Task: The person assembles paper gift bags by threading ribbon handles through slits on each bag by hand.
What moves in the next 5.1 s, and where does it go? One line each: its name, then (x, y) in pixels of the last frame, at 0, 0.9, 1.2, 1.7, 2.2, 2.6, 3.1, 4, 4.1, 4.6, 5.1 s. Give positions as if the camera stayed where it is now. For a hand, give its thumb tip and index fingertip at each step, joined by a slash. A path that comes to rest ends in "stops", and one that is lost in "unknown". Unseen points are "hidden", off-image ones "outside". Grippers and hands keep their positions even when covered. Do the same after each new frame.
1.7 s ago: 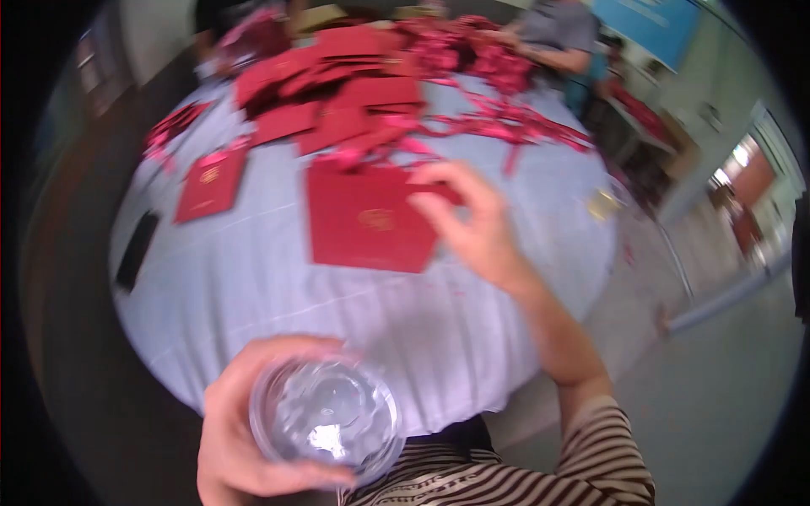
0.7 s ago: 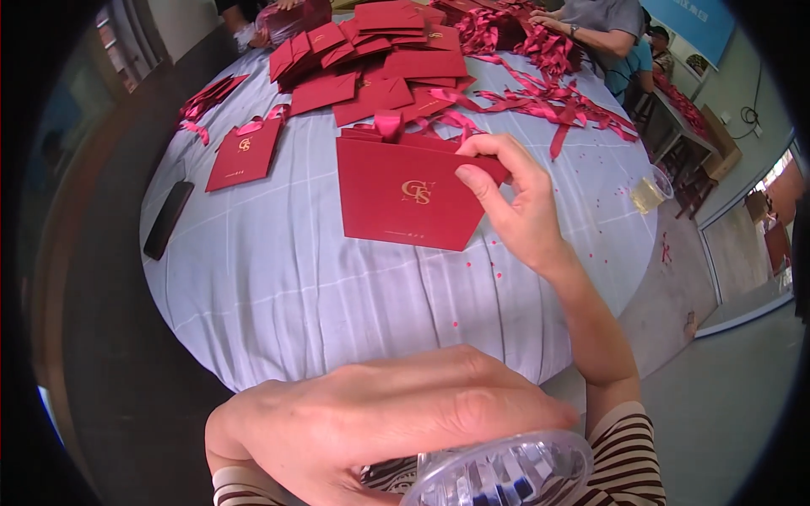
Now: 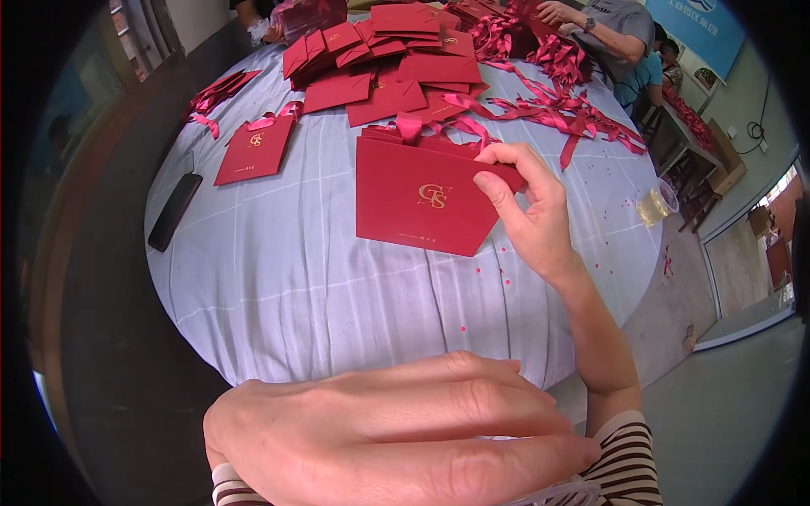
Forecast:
clear plastic cup: (557, 496) (485, 475) (435, 362) (428, 345) (440, 491) (404, 482) (356, 478) (169, 253) stops
red paper gift bag: (425, 195) (427, 193) (426, 193) (429, 195) (429, 198) (430, 194) (433, 194) (434, 191) (433, 193) (422, 213) (440, 236)
left hand: outside/(584, 433) outside/(549, 412) (432, 459)/(451, 276) (426, 442)/(443, 269) outside/(490, 423) outside/(482, 463) outside/(366, 413) (176, 254)/(158, 235) (178, 259)/(156, 237) (313, 261)/(337, 223) (406, 233)/(427, 207)
right hand: (480, 178)/(482, 160) (483, 178)/(484, 161) (483, 180)/(485, 161) (484, 181)/(486, 164) (489, 182)/(487, 164) (491, 176)/(493, 162) (497, 177)/(496, 160) (496, 179)/(494, 160) (495, 180)/(495, 161) (485, 197)/(484, 181) (457, 221)/(460, 196)

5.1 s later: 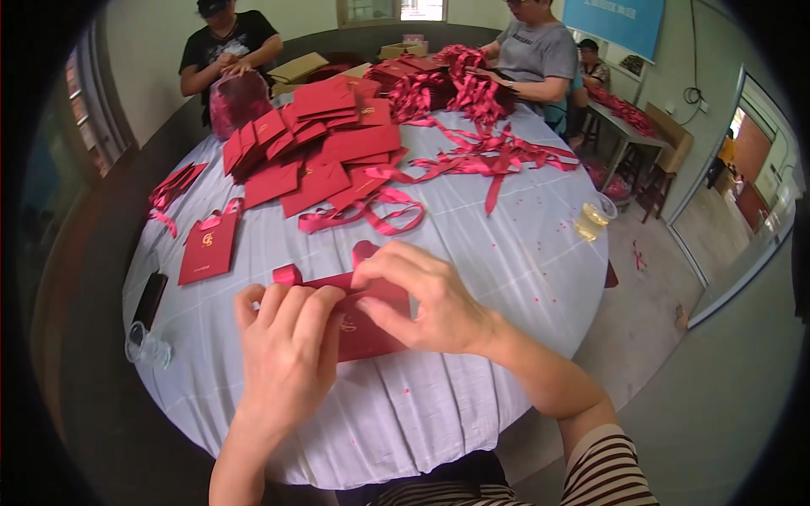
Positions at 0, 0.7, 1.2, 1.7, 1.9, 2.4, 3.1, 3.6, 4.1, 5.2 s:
red paper gift bag: (354, 316) (339, 323) (285, 274) (278, 285) (283, 284) (295, 291) (310, 303) (325, 327) (329, 330) (331, 334)
pink satin ribbon: (392, 213) (392, 213) (392, 213) (382, 236) (421, 276) (448, 301) (371, 355) (378, 323) (363, 321) (363, 345)
left hand: (327, 318)/(335, 295) (307, 326)/(301, 311) (239, 277)/(231, 272) (244, 281)/(235, 273) (255, 276)/(249, 262) (259, 282)/(258, 262) (262, 280)/(267, 263) (280, 295)/(301, 279) (285, 297)/(302, 285) (288, 332)/(291, 301)
right hand: (371, 299)/(365, 279) (362, 306)/(357, 285) (509, 204)/(495, 179) (410, 252)/(408, 241) (461, 276)/(465, 267) (396, 273)/(400, 263) (335, 286)/(334, 281) (339, 294)/(341, 292) (335, 300)/(340, 297) (331, 322)/(344, 321)

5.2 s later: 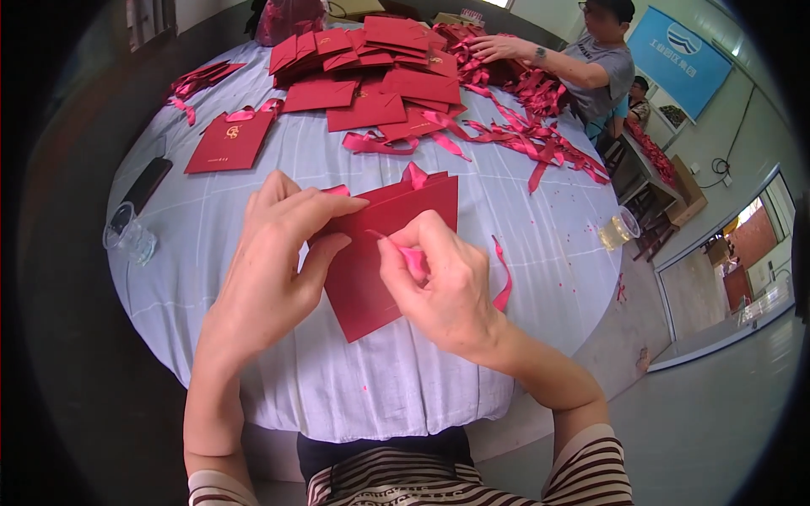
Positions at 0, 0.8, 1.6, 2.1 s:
red paper gift bag: (386, 256) (392, 264) (391, 244) (401, 238)
left hand: (330, 243)/(351, 205) (349, 236)/(356, 220) (345, 228)/(352, 207) (362, 247)/(376, 218)

